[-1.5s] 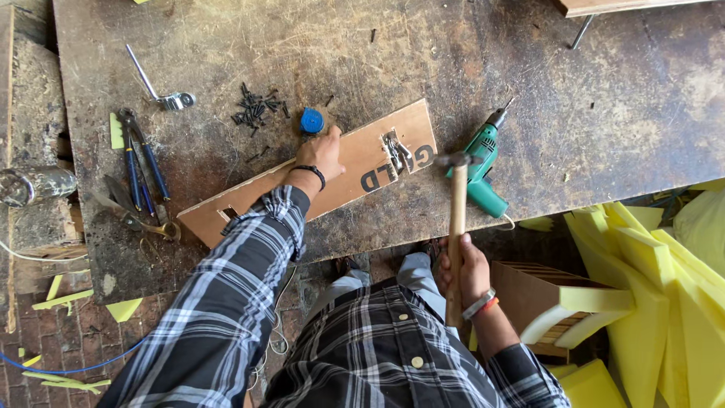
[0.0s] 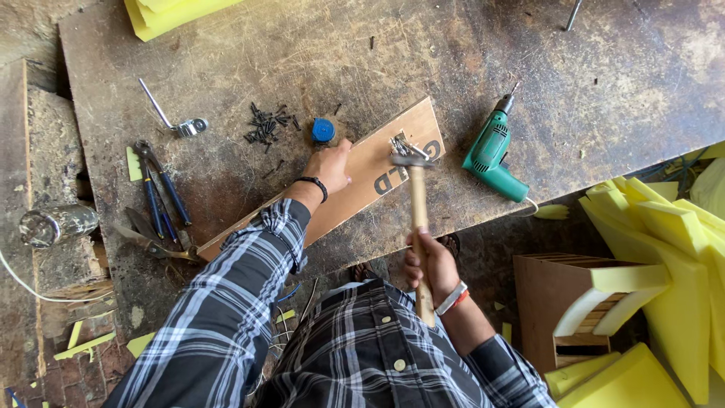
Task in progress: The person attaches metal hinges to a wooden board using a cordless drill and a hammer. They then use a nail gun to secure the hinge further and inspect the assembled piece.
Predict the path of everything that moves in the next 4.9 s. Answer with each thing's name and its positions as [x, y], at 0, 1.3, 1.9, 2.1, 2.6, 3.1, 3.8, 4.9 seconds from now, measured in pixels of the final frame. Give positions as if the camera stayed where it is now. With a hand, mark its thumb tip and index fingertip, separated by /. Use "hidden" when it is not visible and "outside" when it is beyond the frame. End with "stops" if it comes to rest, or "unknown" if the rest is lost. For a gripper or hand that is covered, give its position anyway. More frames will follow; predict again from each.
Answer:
wooden-handled hammer: [419, 221] [427, 243] [482, 270] [485, 262] [438, 251] [405, 242] [430, 197] [456, 183]
slotted plywood board marked GOLD with metal hinge: [326, 187] [345, 198] [349, 236] [336, 231] [335, 210] [335, 213] [354, 197] [360, 193]
left hand: [350, 179]/[345, 151] [357, 189]/[353, 187] [379, 235]/[384, 211] [372, 218]/[375, 208] [344, 190]/[340, 163] [310, 219]/[306, 187] [331, 215]/[335, 187] [333, 215]/[342, 195]
right hand: [423, 228]/[410, 241] [432, 265]/[426, 279] [494, 313]/[503, 300] [503, 299]/[516, 282] [458, 270]/[466, 251] [433, 259]/[425, 232] [447, 227]/[448, 213] [469, 194]/[475, 209]

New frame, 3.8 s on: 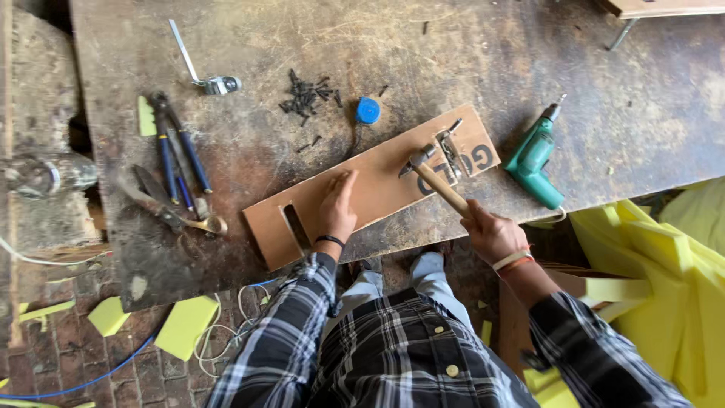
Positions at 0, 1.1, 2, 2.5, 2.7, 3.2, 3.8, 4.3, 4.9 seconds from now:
wooden-handled hammer: [449, 194] [477, 183] [497, 180] [504, 194] [518, 178] [488, 186] [485, 177] [437, 184] [431, 169]
slotted plywood board marked GOLD with metal hinge: [369, 185] [376, 181] [373, 181] [369, 180] [370, 181] [363, 181] [356, 180] [349, 175] [344, 172]
left hand: [342, 200]/[353, 171] [345, 200]/[358, 180] [343, 201]/[355, 181] [340, 203]/[352, 181] [338, 205]/[349, 183] [334, 207]/[343, 186] [328, 207]/[336, 187] [324, 206]/[329, 184] [323, 207]/[325, 184]
right hand: [463, 226]/[464, 212] [491, 196]/[491, 211] [504, 210]/[495, 224] [506, 209]/[494, 214] [502, 191]/[488, 194] [489, 180]/[475, 189] [483, 173]/[469, 182] [445, 186]/[438, 196] [435, 172]/[428, 183]

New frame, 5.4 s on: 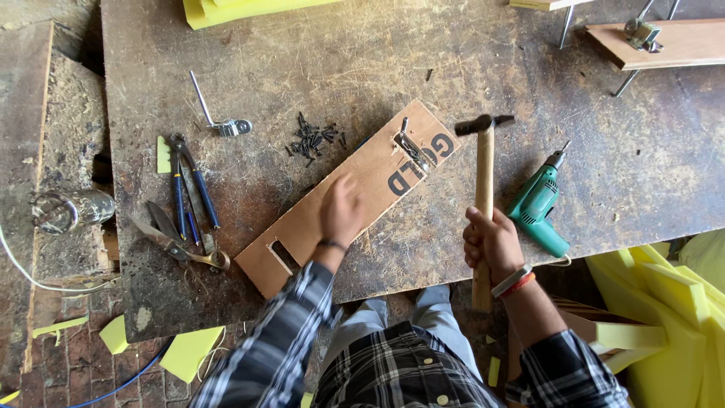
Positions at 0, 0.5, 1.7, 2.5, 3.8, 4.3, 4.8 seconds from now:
wooden-handled hammer: [485, 195] [476, 173] [442, 184] [501, 168] [472, 238] [489, 271] [483, 266]
slotted plywood board marked GOLD with metal hinge: [348, 198] [343, 207] [348, 209] [352, 208] [345, 210] [369, 239] [370, 238]
left hand: [357, 195]/[348, 174] [429, 186]/[450, 175] [347, 197]/[329, 173] [349, 200]/[338, 175] [361, 197]/[356, 184] [378, 250]/[389, 220] [380, 243]/[387, 216]
right hand: [471, 210]/[473, 219] [476, 180]/[472, 194] [431, 198]/[439, 207] [463, 208]/[465, 201] [475, 263]/[470, 276] [499, 296]/[484, 299] [493, 293]/[480, 297]

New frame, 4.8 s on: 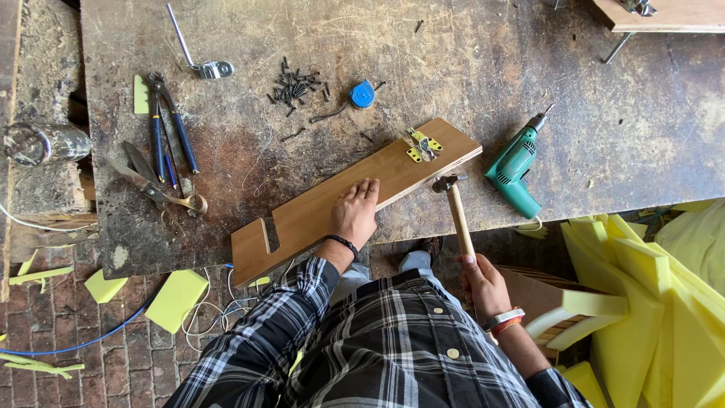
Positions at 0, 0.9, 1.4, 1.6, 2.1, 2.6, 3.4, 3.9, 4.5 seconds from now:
wooden-handled hammer: [462, 232] [419, 208] [414, 198] [451, 218] [564, 154] [551, 140] [598, 153] [598, 153] [555, 135]
slotted plywood board marked GOLD with metal hinge: [353, 201] [330, 179] [329, 173] [326, 174] [312, 194] [306, 202] [418, 119] [369, 60] [351, 98]
left hand: [363, 206]/[372, 180] [327, 167]/[326, 152] [327, 167]/[319, 150] [323, 169]/[314, 152] [319, 184]/[315, 174] [335, 195]/[320, 189] [365, 157]/[358, 141] [261, 72]/outside outside
right hand: [469, 257]/[457, 262] [428, 235]/[428, 231] [425, 223]/[421, 235] [444, 240]/[444, 249] [548, 182]/[559, 180] [541, 155]/[547, 144] [479, 149]/[458, 138] [353, 90]/[337, 84] [523, 160]/[549, 143]

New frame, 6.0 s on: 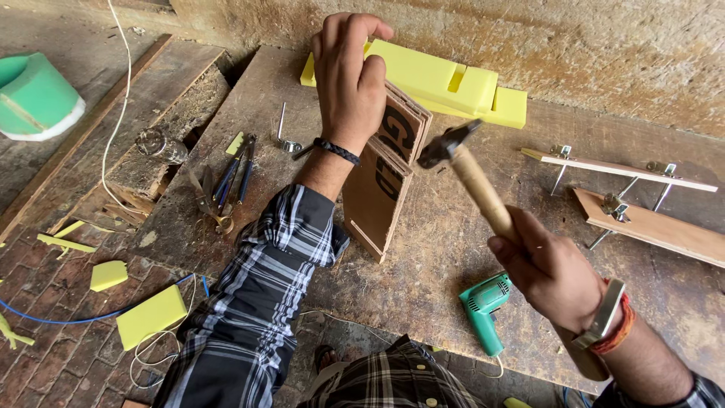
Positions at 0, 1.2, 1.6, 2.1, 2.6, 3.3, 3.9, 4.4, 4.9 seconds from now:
wooden-handled hammer: [498, 221] [429, 101] [426, 92] [413, 104] [403, 104] [423, 109] [378, 142] [356, 155] [419, 132]
slotted plywood board marked GOLD with metal hinge: [379, 181] [357, 178] [353, 179] [343, 185] [331, 186] [351, 180] [290, 213] [294, 212] [350, 179]
left hand: [368, 57]/[379, 38] [334, 89]/[299, 62] [318, 107]/[285, 65] [298, 124]/[268, 81] [282, 131]/[251, 87] [319, 118]/[287, 76] [237, 175]/[212, 123] [239, 170]/[214, 120] [327, 112]/[297, 74]
right hand: [495, 249]/[491, 235] [387, 154]/[406, 129] [388, 153]/[404, 130] [368, 175]/[388, 149] [355, 187]/[375, 156] [390, 167]/[408, 140] [370, 190]/[382, 169] [354, 209]/[363, 179] [396, 199]/[419, 165]

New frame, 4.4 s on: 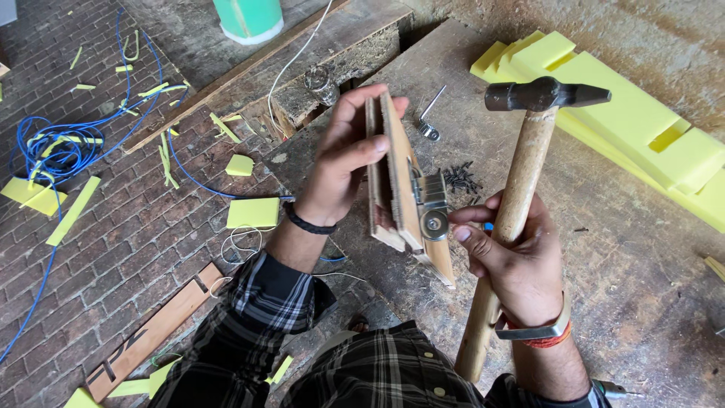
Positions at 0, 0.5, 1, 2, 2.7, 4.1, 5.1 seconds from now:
wooden-handled hammer: [517, 198] [605, 213] [654, 226] [630, 205] [684, 217] [649, 330] [609, 351]
slotted plywood board marked GOLD with metal hinge: [408, 204] [480, 200] [499, 201] [494, 193] [513, 204] [506, 303] [480, 315]
left hand: [381, 144]/[381, 87] [493, 122]/[481, 69] [510, 141]/[492, 82] [504, 127]/[481, 67] [506, 136]/[501, 119] [481, 333]/[498, 264] [430, 298]/[438, 230]
right hand: [467, 229]/[492, 204] [520, 246]/[568, 223] [563, 236]/[610, 228] [535, 226]/[588, 205] [578, 223]/[642, 217] [556, 331]/[613, 314] [614, 365]/[585, 324]

